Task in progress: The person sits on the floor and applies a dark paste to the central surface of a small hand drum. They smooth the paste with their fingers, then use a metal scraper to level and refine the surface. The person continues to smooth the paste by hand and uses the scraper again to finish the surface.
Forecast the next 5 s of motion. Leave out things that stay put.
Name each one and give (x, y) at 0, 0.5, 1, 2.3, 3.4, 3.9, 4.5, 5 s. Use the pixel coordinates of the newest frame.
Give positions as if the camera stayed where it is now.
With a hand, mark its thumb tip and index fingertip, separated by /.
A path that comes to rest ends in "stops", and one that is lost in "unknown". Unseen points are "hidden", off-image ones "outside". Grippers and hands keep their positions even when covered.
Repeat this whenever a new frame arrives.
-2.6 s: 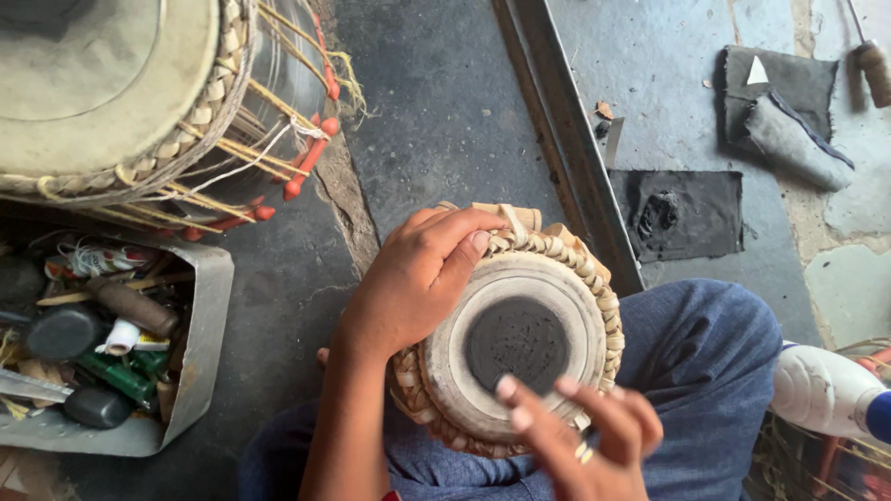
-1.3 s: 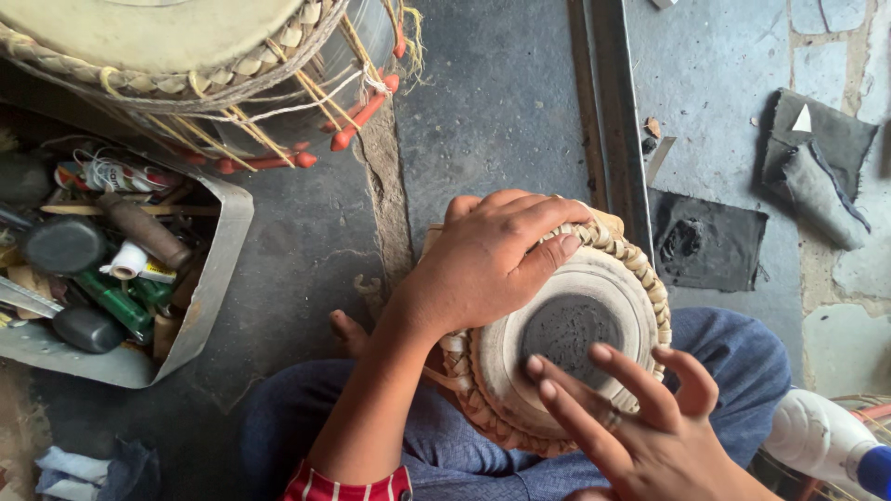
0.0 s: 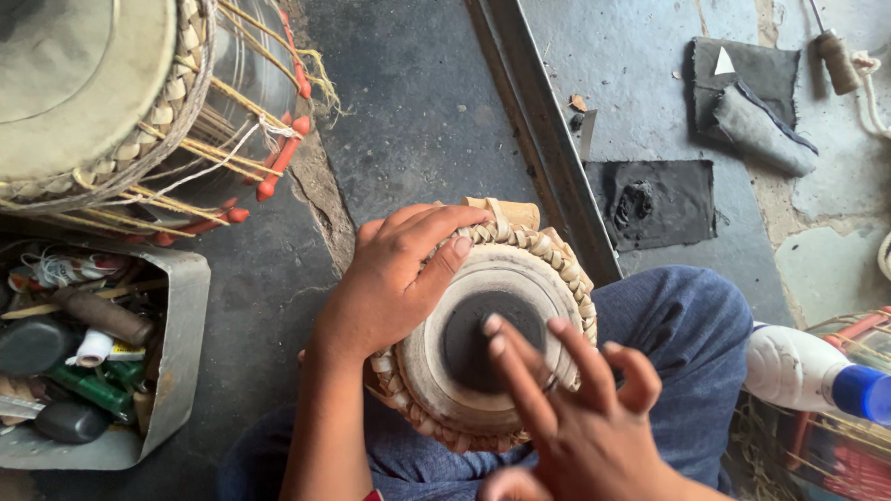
left hand: (469, 243)/(483, 216) (462, 246)/(477, 216) (460, 246)/(476, 218) (442, 206)/(415, 171) (478, 233)/(479, 215) (447, 234)/(425, 205) (482, 242)/(497, 217) (483, 242)/(497, 212)
right hand: (486, 497)/(515, 360) (501, 408)/(501, 364) (481, 474)/(536, 338) (555, 358)/(578, 261) (505, 416)/(504, 344) (564, 347)/(615, 255) (508, 499)/(504, 357) outside/(501, 357)

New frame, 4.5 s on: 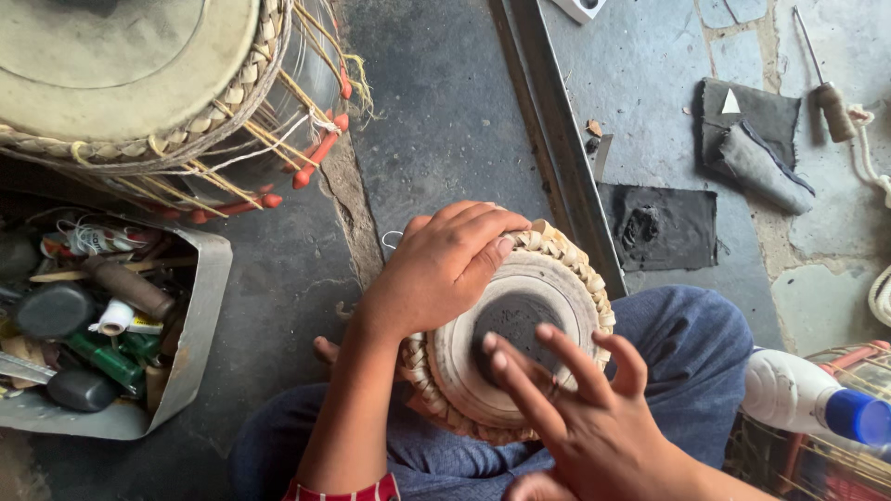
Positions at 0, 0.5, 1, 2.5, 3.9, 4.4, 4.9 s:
small tabla hand drum: (510, 331) (506, 330) (502, 335) (497, 330) (502, 330) (489, 318) (500, 328)
left hand: (503, 244)/(517, 224) (504, 244)/(518, 218) (494, 246)/(507, 216) (488, 243)/(500, 214) (496, 241)/(505, 217) (428, 239)/(400, 255) (484, 241)/(493, 211)
right hand: (511, 494)/(515, 355) (490, 498)/(513, 355) (482, 498)/(501, 355) (466, 491)/(511, 351) (584, 407)/(634, 336) (604, 242)/(651, 197) (505, 493)/(519, 369)

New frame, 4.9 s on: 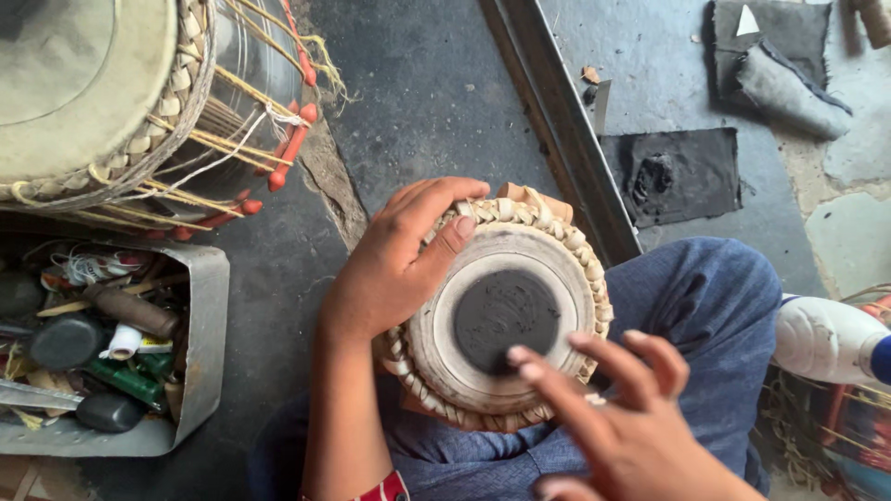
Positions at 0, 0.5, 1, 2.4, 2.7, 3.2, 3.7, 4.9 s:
small tabla hand drum: (500, 313) (500, 312) (498, 308) (511, 292) stops
left hand: (472, 224)/(480, 188) (473, 222)/(477, 194) (473, 219)/(478, 191) (474, 347)/(373, 268) (468, 337)/(377, 268) (460, 311)/(404, 237) (456, 300)/(408, 239) (447, 279)/(412, 255)
right hand: (523, 480)/(527, 351) (508, 460)/(543, 318) (498, 462)/(546, 318) (588, 199)/(611, 125) (580, 201)/(601, 130) (580, 202)/(602, 133) (577, 204)/(598, 136) (544, 457)/(549, 311)

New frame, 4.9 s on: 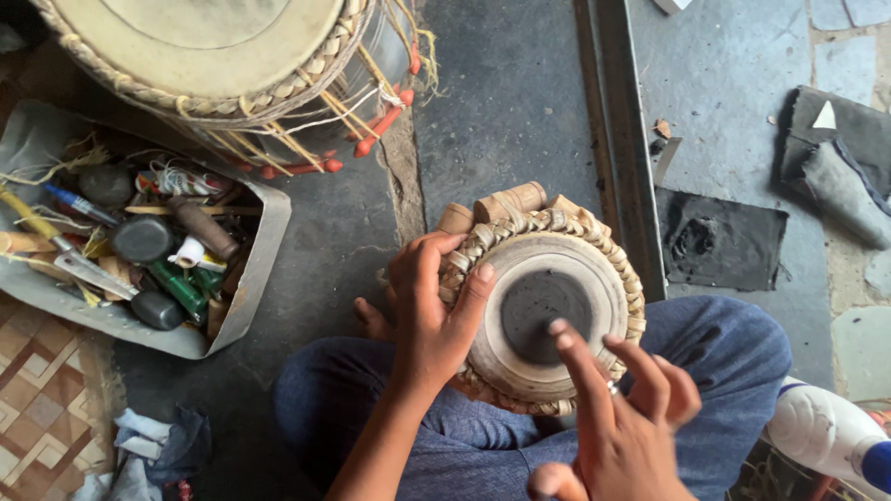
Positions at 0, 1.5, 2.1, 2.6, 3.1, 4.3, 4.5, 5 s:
small tabla hand drum: (543, 306) (538, 304) (538, 305) (537, 307) (533, 311) stops
thin metal scraper strip: (665, 161) (665, 161) (665, 161) (665, 161) (665, 161) (665, 161) (665, 161) (692, 149)
left hand: (489, 276)/(463, 246) (487, 296)/(466, 222) (495, 265)/(432, 192) (518, 201)/(534, 192) (540, 228)/(537, 206) (480, 228)/(492, 212) (435, 203)/(441, 182) (538, 464)/(501, 437)
right hand: (538, 454)/(573, 329) (607, 320)/(642, 246) (605, 335)/(639, 258) (527, 471)/(535, 358) (518, 438)/(572, 313) (623, 383)/(664, 326) (744, 251)/(768, 233) (700, 113)/(709, 99)

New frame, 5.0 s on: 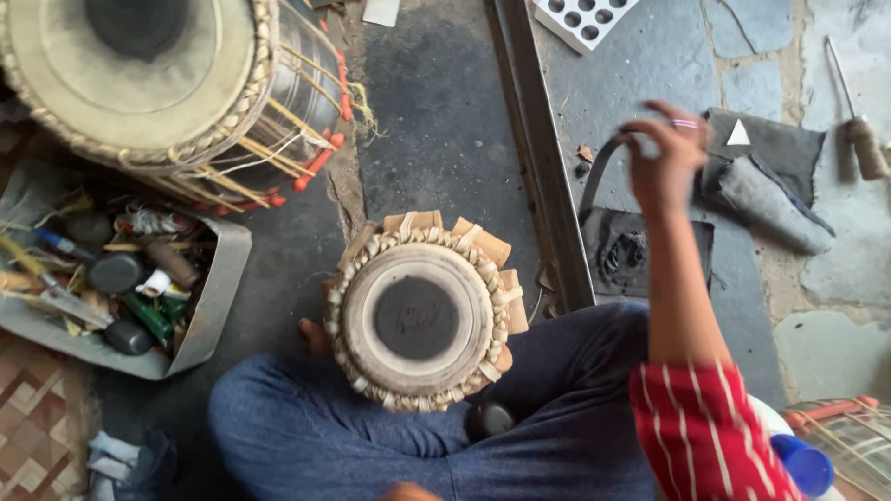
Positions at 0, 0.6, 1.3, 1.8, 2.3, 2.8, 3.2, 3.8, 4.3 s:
thin metal scraper strip: (601, 170) (593, 396) (588, 410) (583, 422) (581, 469) (567, 446) (544, 411) (493, 395) (519, 395)
left hand: (440, 463)/(407, 438) (521, 407)/(522, 391) (487, 398)/(489, 397) (504, 409)/(502, 398) (499, 416)/(503, 409) (488, 421)/(485, 409) (478, 415)/(475, 409) (496, 402)/(517, 417) (528, 400)/(542, 425)
right hand: (618, 138)/(621, 126) (718, 441)/(604, 451) outside (691, 467)/outside (654, 435)/(611, 450) (591, 379)/(565, 336) (578, 357)/(554, 321) (539, 388)/(517, 366) (565, 371)/(556, 372)

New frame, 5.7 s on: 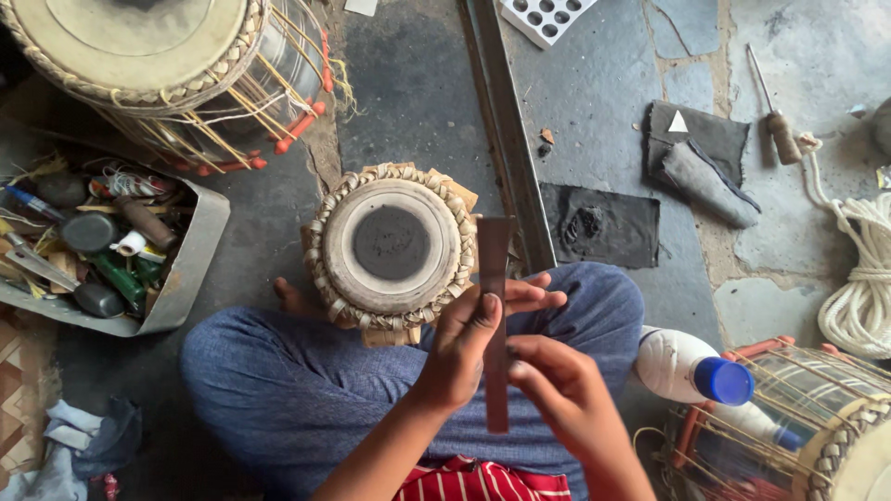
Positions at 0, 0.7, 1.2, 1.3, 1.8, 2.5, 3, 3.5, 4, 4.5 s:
thin metal scraper strip: (494, 324) (438, 373) (461, 290) (456, 276) (434, 204) (447, 221) (443, 207) (434, 213) (421, 212) (433, 230)
left hand: (486, 294)/(532, 293) (471, 376)/(468, 369) (397, 322)/(391, 310) (388, 311)/(386, 295) (363, 248)/(360, 233) (377, 267)/(380, 254) (371, 253)/(372, 242) (363, 260)/(362, 243) (358, 281)/(352, 261) (369, 288)/(364, 266)
right hand: (524, 357)/(510, 343) (527, 355)/(539, 334) (551, 320)/(538, 295) (550, 307)/(538, 283) (541, 266)/(514, 234) (556, 294)/(533, 255) (552, 292)/(531, 251) (555, 300)/(527, 259) (543, 296)/(511, 250) (563, 304)/(532, 264)

